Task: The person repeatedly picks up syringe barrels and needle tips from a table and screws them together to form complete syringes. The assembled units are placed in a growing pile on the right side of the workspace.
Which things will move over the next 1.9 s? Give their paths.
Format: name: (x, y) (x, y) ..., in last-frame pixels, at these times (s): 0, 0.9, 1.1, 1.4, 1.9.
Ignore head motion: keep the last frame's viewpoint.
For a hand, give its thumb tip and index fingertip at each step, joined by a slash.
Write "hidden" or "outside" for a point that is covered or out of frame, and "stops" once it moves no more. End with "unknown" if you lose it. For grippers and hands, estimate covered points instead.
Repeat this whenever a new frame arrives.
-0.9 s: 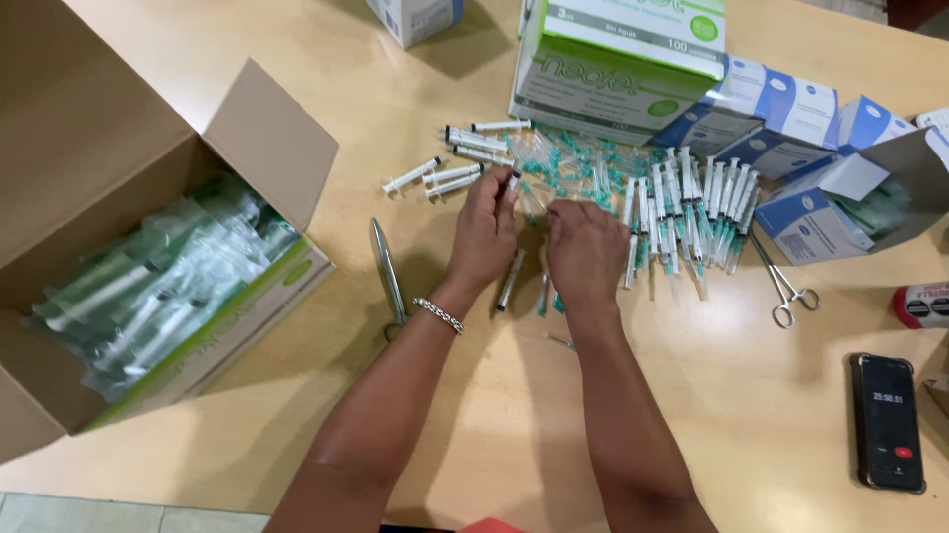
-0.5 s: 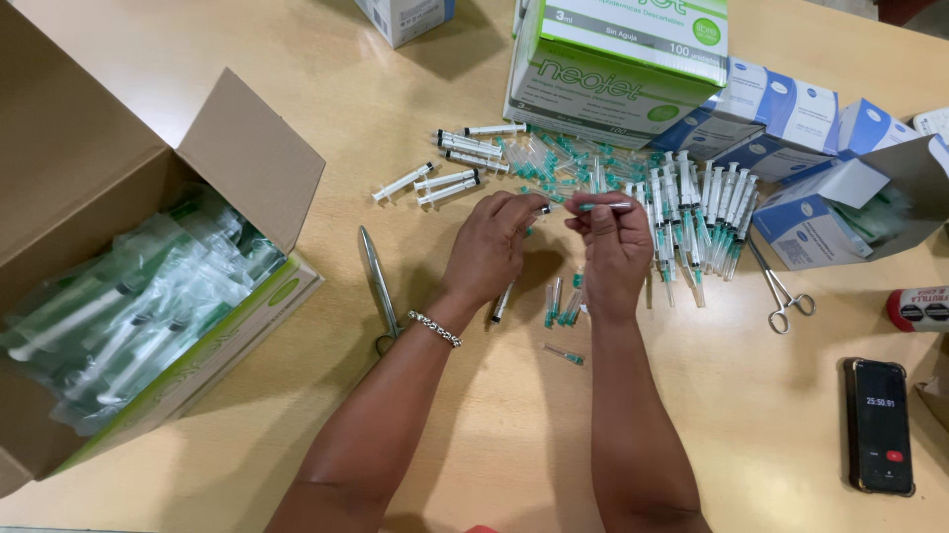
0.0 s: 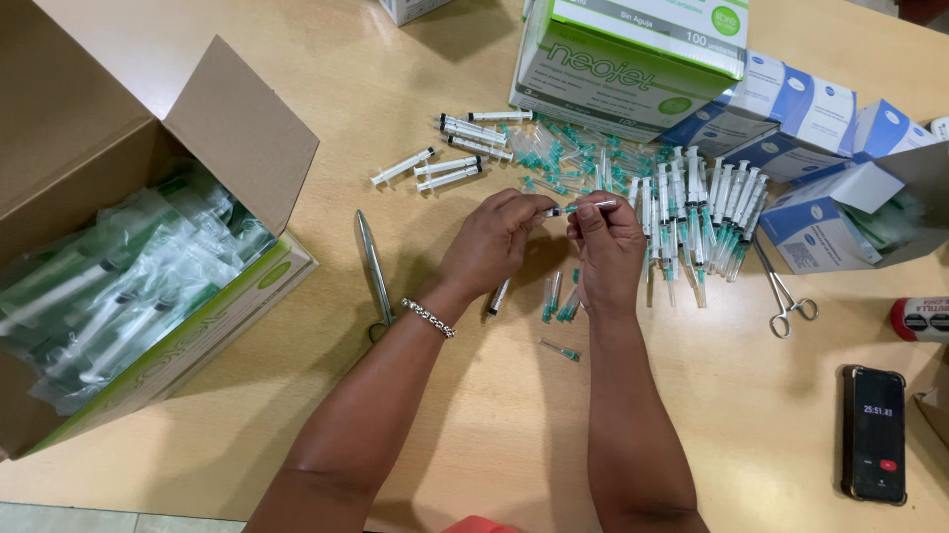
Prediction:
clear syringe barrel with white plunger: (540, 218) (688, 157) (685, 180) (667, 188) (667, 188)
capped needle with green hub: (590, 206) (730, 217) (709, 231) hidden hidden
clear syringe barrel with white plunger: (449, 178) (449, 178) (475, 183) (488, 184) (507, 188)
capped needle with green hub: hidden (528, 207) (528, 207) (528, 207) (547, 214)
left hand: (539, 216)/(554, 205) (473, 195)/(464, 177) (463, 191)/(462, 183) (484, 184)/(484, 177) (505, 189)/(504, 181)
right hand: (587, 202)/(586, 203) (728, 208)/(739, 219) (695, 212)/(712, 209) (531, 215)/(539, 199) (551, 222)/(555, 206)

